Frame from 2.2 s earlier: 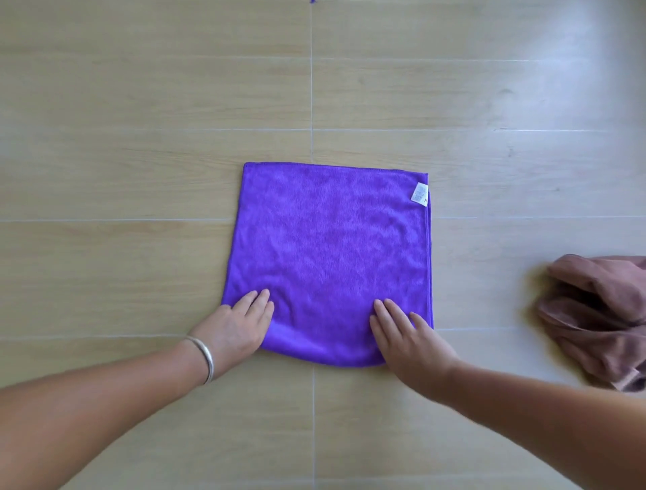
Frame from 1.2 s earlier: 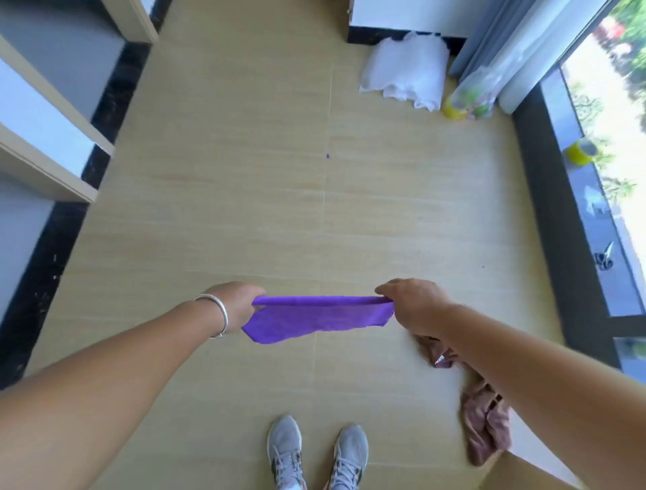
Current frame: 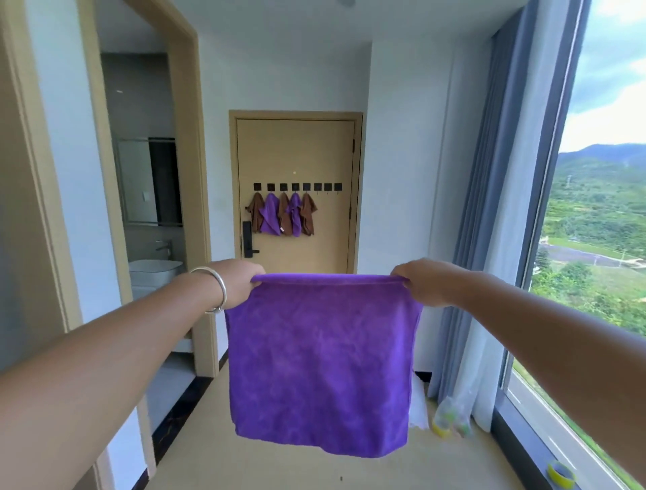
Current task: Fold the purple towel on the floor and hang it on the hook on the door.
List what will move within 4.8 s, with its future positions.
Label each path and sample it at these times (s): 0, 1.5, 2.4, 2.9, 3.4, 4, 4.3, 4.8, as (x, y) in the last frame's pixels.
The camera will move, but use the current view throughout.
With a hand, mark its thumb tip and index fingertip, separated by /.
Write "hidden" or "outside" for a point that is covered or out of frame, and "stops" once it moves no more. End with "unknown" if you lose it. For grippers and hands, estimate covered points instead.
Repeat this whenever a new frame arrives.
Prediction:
purple towel: (323, 362) (326, 271) (304, 244) (310, 229) (308, 226) (307, 213) (313, 211) (315, 210)
left hand: (254, 278)/(254, 294) (292, 231)/(292, 238) (280, 218)/(280, 222) (290, 206)/(290, 210) (291, 204)/(292, 207) (294, 196)/(296, 198) (298, 195)/(304, 194) (306, 193)/(314, 193)
right hand: (410, 277)/(393, 285) (369, 228)/(361, 233) (334, 215)/(331, 219) (336, 206)/(333, 210) (333, 206)/(329, 209) (330, 198)/(326, 201) (330, 194)/(326, 194) (328, 192)/(321, 194)

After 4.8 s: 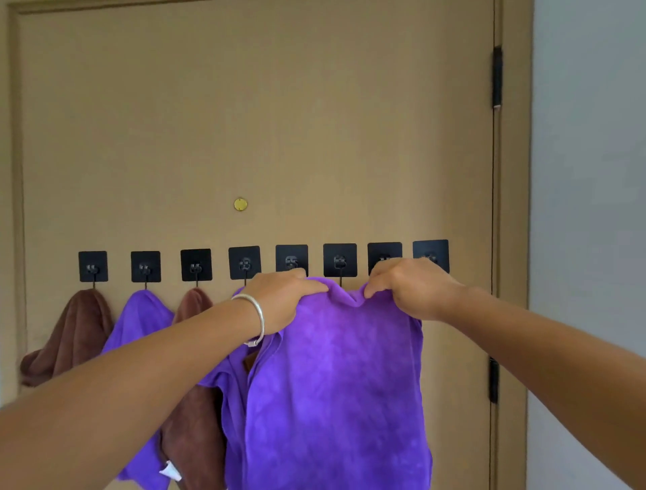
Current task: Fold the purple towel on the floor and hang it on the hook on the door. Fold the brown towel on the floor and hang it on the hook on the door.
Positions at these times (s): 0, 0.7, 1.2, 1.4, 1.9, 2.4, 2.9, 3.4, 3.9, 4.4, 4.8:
purple towel: (338, 394) (345, 373) (344, 394) (344, 395) (341, 401) hidden hidden hidden hidden hidden hidden
left hand: (285, 292)/(331, 286) (326, 321)/(329, 318) (317, 307)/(317, 313) (348, 289)/(355, 287) (453, 334)/(461, 319) unknown
right hand: (401, 284)/(363, 293) (361, 320)/(355, 311) (364, 331)/(359, 324) (383, 335)/(375, 330) (549, 383)/(547, 346) unknown

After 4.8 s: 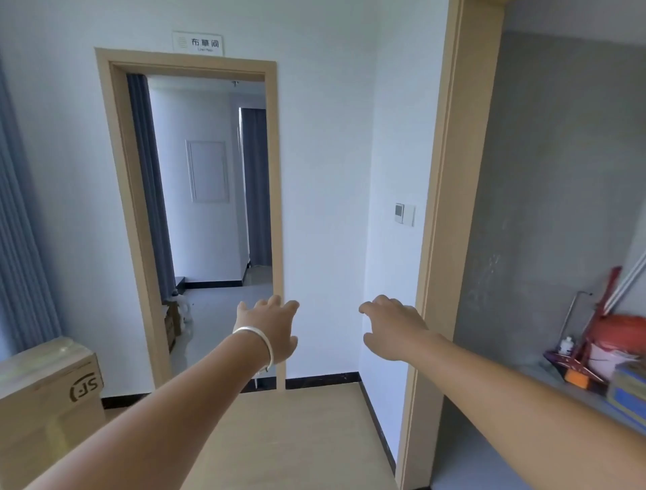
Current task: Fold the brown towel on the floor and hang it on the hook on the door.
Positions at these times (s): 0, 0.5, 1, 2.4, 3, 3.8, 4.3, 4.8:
left hand: (295, 332)/(295, 303) (312, 281)/(308, 264) (316, 262)/(316, 250) (183, 257)/(174, 251) (67, 319)/(45, 316) outside outside outside
right hand: (372, 329)/(362, 306) (361, 276)/(355, 262) (358, 261)/(355, 251) (210, 246)/(200, 243) (109, 292)/(91, 292) (8, 422)/outside outside outside

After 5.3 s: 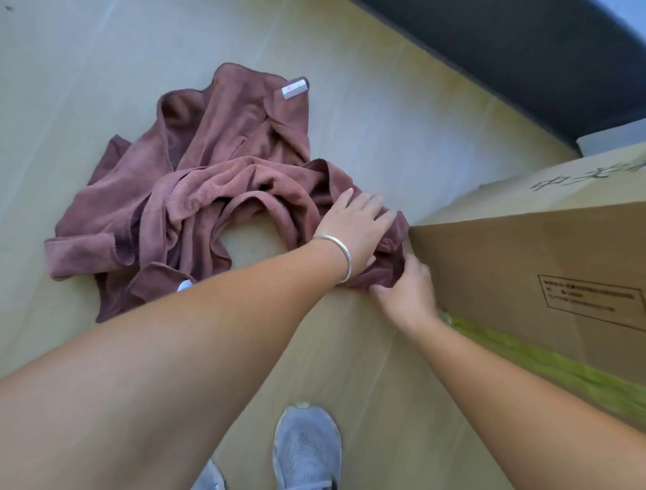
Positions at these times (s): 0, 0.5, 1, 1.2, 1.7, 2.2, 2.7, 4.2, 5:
brown towel: (321, 202) (307, 227) hidden hidden hidden hidden outside hidden (9, 469)
left hand: (371, 250)/(385, 209) (233, 192)/(263, 153) unknown
right hand: (373, 284)/(399, 257) (390, 302)/(401, 312) unknown

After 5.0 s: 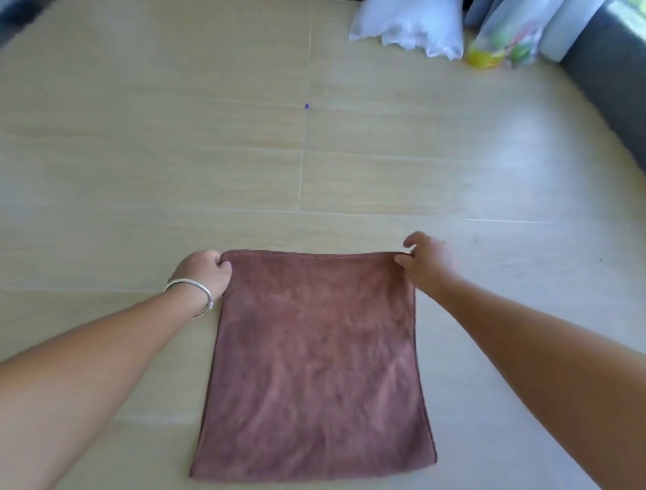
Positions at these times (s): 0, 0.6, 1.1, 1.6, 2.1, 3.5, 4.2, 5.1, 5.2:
brown towel: (317, 364) (317, 358) (309, 285) (323, 463) hidden hidden hidden hidden hidden
left hand: (226, 265)/(224, 275) (246, 487)/(269, 431) (235, 345)/(272, 320) outside unknown
right hand: (396, 255)/(402, 246) (403, 471)/(377, 428) (380, 336)/(362, 329) outside unknown

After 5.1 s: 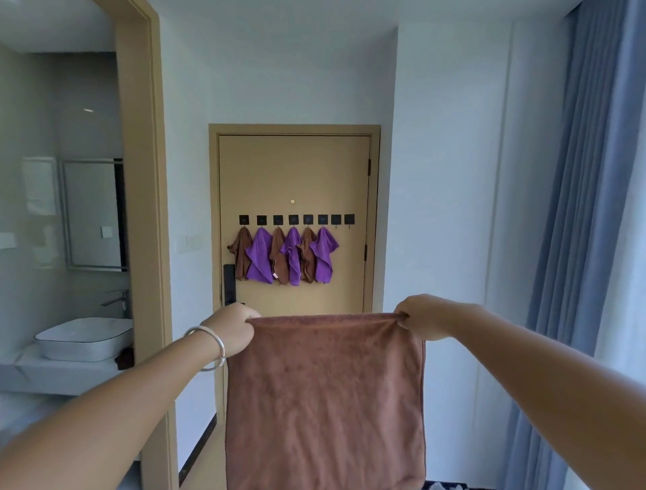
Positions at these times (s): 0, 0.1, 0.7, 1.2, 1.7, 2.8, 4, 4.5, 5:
brown towel: (326, 406) (312, 383) (287, 336) (312, 295) (318, 285) (331, 253) stops
left hand: (242, 329)/(258, 345) (236, 314)/(250, 326) (240, 289)/(248, 299) (273, 264)/(282, 270) (290, 256)/(296, 259) (320, 231)/(315, 237) (330, 234)/(331, 234) (330, 239)/(330, 240) (343, 232)/(344, 230)
right hand: (401, 315)/(404, 328) (382, 301)/(385, 313) (344, 282)/(348, 291) (350, 259)/(352, 266) (356, 254)/(352, 261) (341, 231)/(345, 235) (340, 237)/(338, 235) (341, 238)/(338, 236) (356, 240)/(356, 239)

